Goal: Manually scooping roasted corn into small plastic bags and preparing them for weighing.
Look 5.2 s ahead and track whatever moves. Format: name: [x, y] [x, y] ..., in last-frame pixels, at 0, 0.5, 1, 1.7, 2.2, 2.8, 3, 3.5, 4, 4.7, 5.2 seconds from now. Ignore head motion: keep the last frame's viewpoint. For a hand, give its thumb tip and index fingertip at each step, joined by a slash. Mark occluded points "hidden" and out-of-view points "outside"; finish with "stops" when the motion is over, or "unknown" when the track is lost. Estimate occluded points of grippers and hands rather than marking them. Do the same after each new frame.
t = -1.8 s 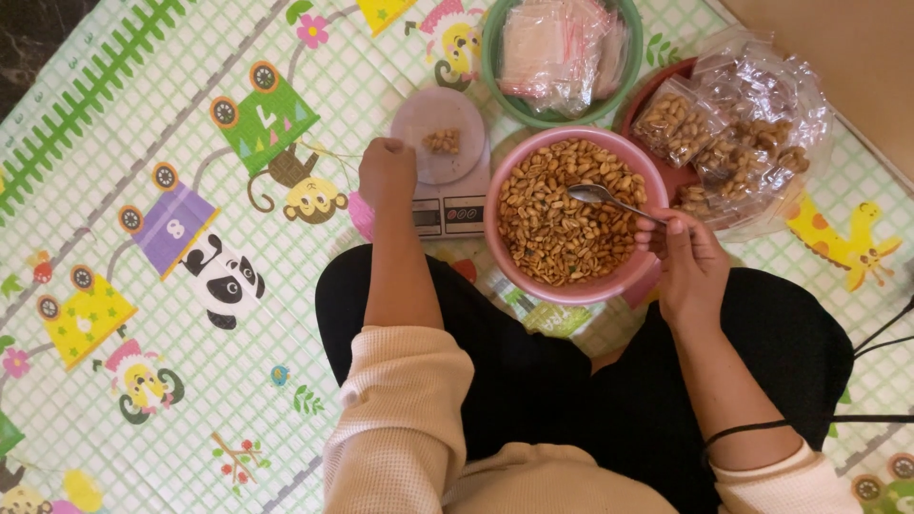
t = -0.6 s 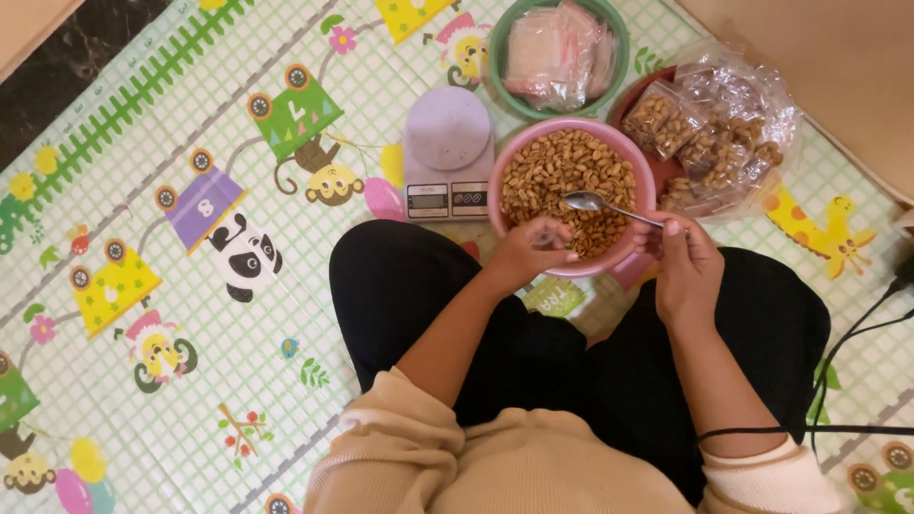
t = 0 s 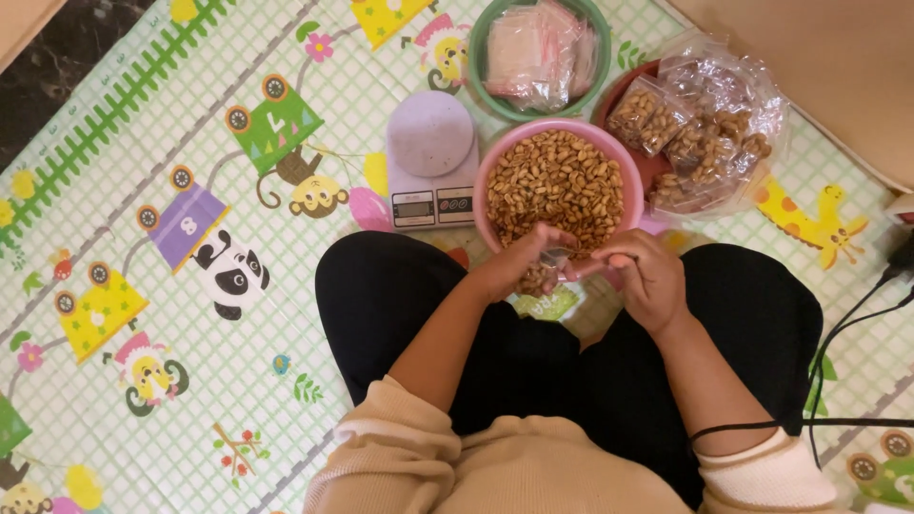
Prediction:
metal spoon: [588, 253] [584, 243] [581, 243] [594, 202] [582, 213] stops
small clear bag of roasted corn: [541, 271] [540, 272] [541, 272] [476, 188] [425, 134] [424, 135] [424, 135] [424, 135] [424, 135] [428, 134] [475, 154]
left hand: [541, 223]/[573, 241] [535, 212]/[567, 233] [556, 222]/[573, 238] [474, 178]/[477, 175] [410, 128]/[405, 127] [380, 129]/[375, 128] [381, 130]/[377, 128] [382, 131]/[379, 130] [391, 144]/[391, 143] [399, 143]/[394, 141] [465, 141]/[467, 145]
right hand: [615, 255]/[593, 251] [619, 220]/[596, 232] [627, 213]/[604, 227] [631, 209]/[613, 203] [623, 213]/[605, 211] stops

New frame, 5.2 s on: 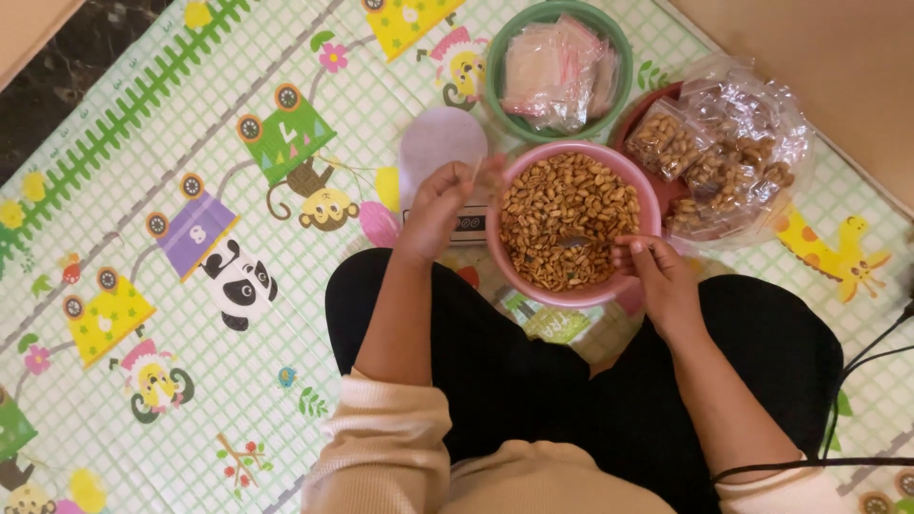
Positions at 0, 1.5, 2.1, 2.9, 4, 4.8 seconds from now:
metal spoon: [596, 241] [594, 293] [600, 269] [597, 238] stops
small clear bag of roasted corn: [490, 183] [546, 305] [549, 295] [444, 160] [434, 152] [434, 152]
left hand: [481, 173]/[483, 176] [539, 237]/[578, 272] [553, 247]/[576, 270] [427, 149]/[422, 150] [368, 142]/[367, 146] [398, 160]/[389, 162]
right hand: [636, 242]/[618, 239] [641, 275]/[614, 277] [648, 240]/[628, 255] [637, 239]/[620, 238] stops

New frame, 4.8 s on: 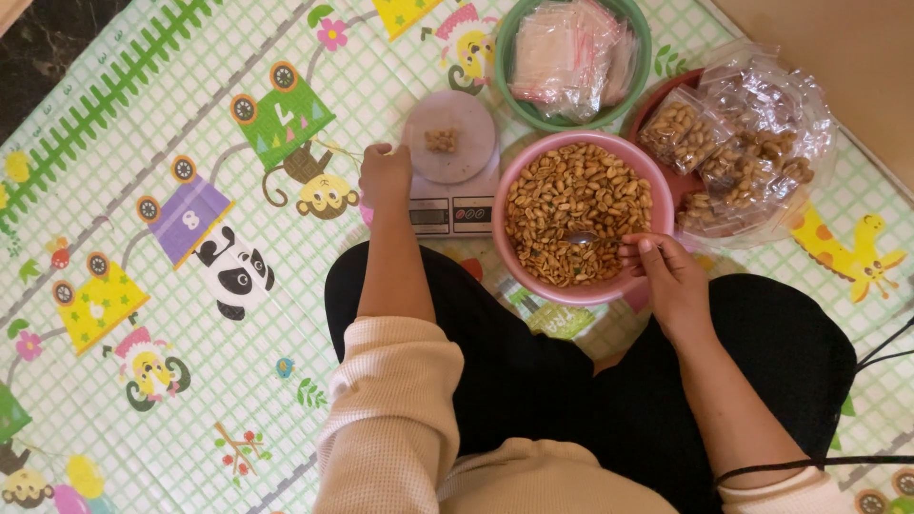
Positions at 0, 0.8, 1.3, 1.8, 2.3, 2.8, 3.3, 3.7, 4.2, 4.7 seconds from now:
metal spoon: [603, 240] [604, 240] [597, 244] [584, 247] [591, 247] [632, 245] [613, 265] [630, 257] [629, 241] [629, 241]
small clear bag of roasted corn: [437, 141] [441, 143] [508, 211] [527, 283] [516, 259] [556, 268] [558, 259] [559, 256] [576, 270] [582, 270]
left hand: [400, 150]/[390, 151] [414, 161]/[410, 160] [476, 192]/[466, 207] [549, 273]/[543, 252] [541, 275]/[544, 241] [574, 293]/[579, 243] [576, 287]/[572, 226] [561, 253]/[560, 232] [585, 268]/[573, 256] [580, 266]/[575, 259]
right hand: [646, 239]/[628, 237] [644, 241]/[627, 239] [625, 245]/[611, 242] [607, 249]/[596, 246] [614, 246]/[600, 243] [700, 246]/[670, 247] [674, 283]/[645, 274] [650, 257]/[651, 254] [592, 280]/[593, 261] [593, 277]/[587, 267]

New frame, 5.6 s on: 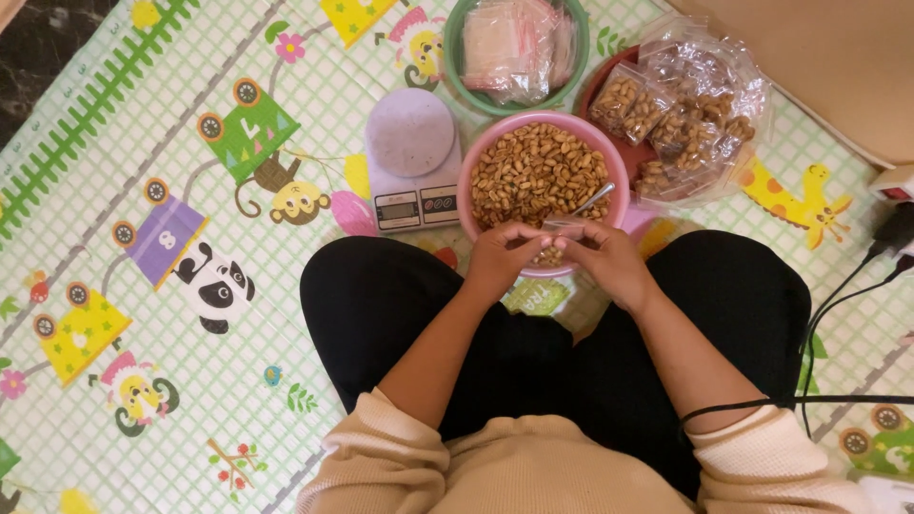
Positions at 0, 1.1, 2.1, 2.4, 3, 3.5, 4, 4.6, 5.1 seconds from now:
right hand: [554, 243]/[554, 235] [557, 246]/[559, 235] [548, 251]/[546, 243] [553, 252]/[552, 247] [561, 235]/[557, 227] [556, 236]/[560, 225] [556, 232]/[557, 223] [559, 231]/[561, 223] [563, 225]/[558, 219]

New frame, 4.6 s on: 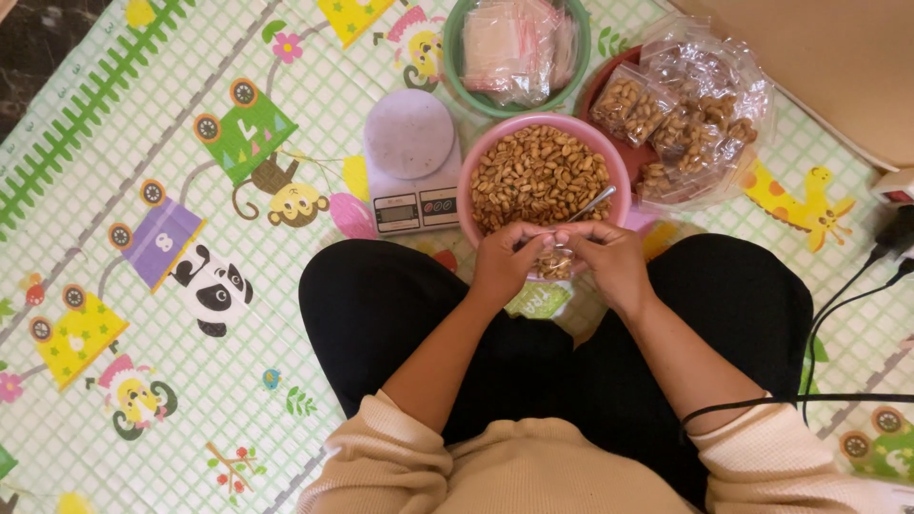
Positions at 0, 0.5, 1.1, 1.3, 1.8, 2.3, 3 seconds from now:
small clear bag of roasted corn: [554, 257] [550, 251] [549, 249] [549, 248] [548, 244] [539, 239] [547, 222]
left hand: [552, 237]/[549, 230] [544, 229]/[546, 226] [551, 235]/[547, 227] [553, 238]/[548, 231] [540, 231]/[535, 224] [529, 220]/[527, 214] [548, 243]/[536, 226]

